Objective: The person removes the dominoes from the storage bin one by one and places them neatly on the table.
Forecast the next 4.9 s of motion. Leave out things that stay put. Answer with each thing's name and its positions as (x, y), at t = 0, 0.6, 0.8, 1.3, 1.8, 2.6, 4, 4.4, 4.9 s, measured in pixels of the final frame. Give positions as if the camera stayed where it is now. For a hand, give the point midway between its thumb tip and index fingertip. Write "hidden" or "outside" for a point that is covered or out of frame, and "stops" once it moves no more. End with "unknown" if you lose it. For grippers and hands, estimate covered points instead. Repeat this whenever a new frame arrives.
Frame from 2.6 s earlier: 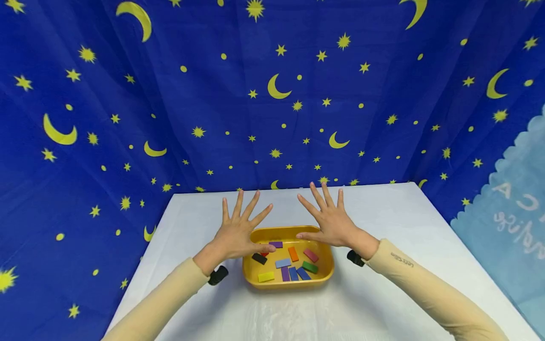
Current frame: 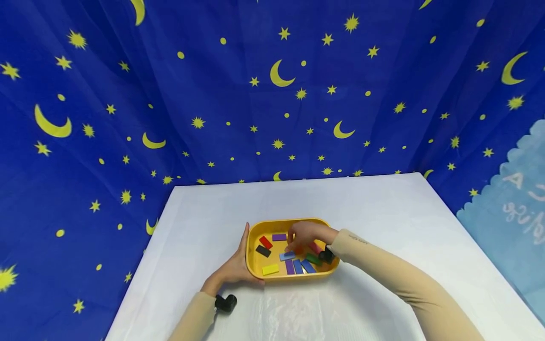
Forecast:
light blue domino: (287, 256) (285, 257) (285, 257) (285, 257) (285, 259) (288, 236) (342, 222) (346, 228) (346, 228)
right hand: (286, 248) (288, 253) (288, 255) (289, 257) (290, 261) (291, 241) (345, 221) (349, 227) (350, 227)

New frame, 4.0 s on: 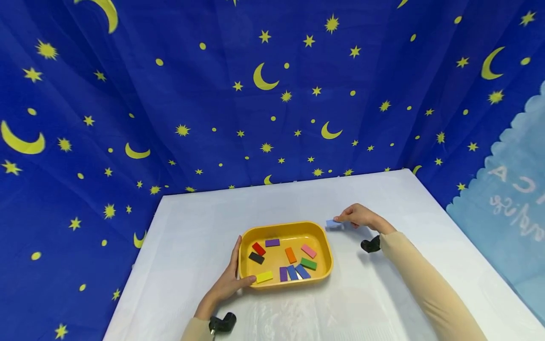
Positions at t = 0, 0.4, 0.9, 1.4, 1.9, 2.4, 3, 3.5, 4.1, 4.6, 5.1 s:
right hand: (337, 222) (341, 228) (342, 227) (341, 227) (325, 213) (283, 230) (278, 245) (276, 248) (275, 245) (274, 251) (275, 255)

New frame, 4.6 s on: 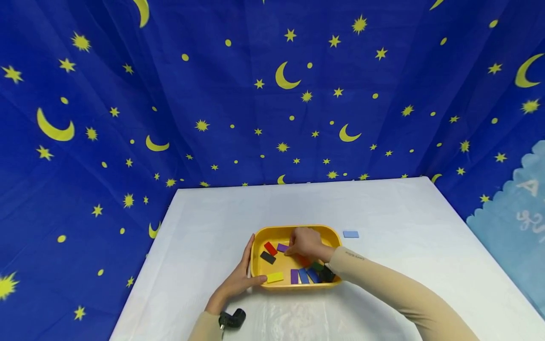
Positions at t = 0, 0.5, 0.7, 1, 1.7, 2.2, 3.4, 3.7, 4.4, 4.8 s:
purple domino: (283, 248) (283, 249) (283, 249) (285, 247) (329, 214) (359, 221) (369, 232) stops
right hand: (286, 251) (287, 255) (287, 255) (289, 248) (331, 217) (362, 221) (376, 233) (375, 233) (373, 229) (330, 223)

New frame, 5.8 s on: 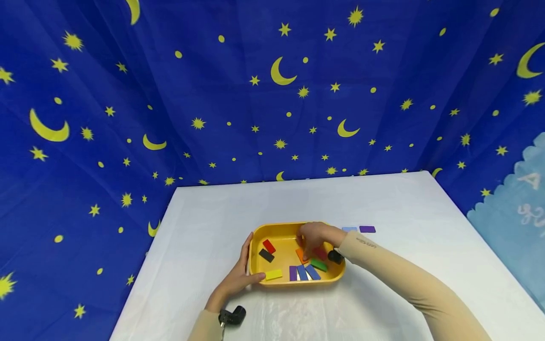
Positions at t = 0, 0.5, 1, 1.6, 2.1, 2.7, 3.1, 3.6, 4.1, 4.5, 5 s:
orange domino: (301, 256) (300, 257) (301, 259) (300, 258) (299, 257) (294, 257) (294, 257) (294, 256) (294, 242) (335, 214) (382, 221)
right hand: (301, 254) (299, 257) (296, 255) (295, 250) (297, 254) (297, 255) (297, 254) (300, 257) (299, 245) (339, 217) (386, 222)

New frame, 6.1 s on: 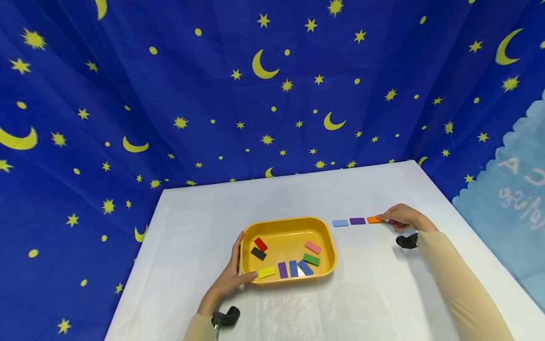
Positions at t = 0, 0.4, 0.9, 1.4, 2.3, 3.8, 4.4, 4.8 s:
purple domino: (283, 270) (283, 270) (283, 270) (283, 270) (278, 264) (284, 245) (333, 209) (368, 207)
right hand: (380, 220) (379, 219) (320, 221) (284, 258) (277, 264) (289, 242) (339, 210) (375, 208)

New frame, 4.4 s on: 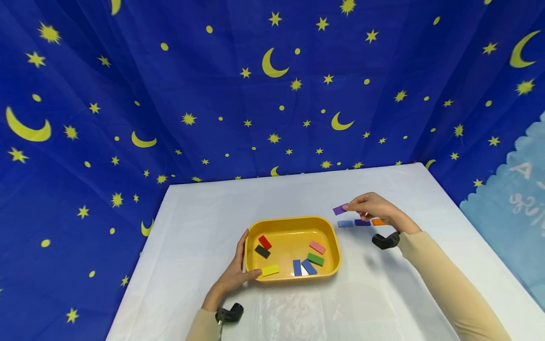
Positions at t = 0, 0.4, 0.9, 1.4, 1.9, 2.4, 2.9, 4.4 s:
purple domino: (340, 209) (375, 208) (391, 216) (396, 220) stops
right hand: (345, 211) (381, 210) (397, 217) (402, 220) stops

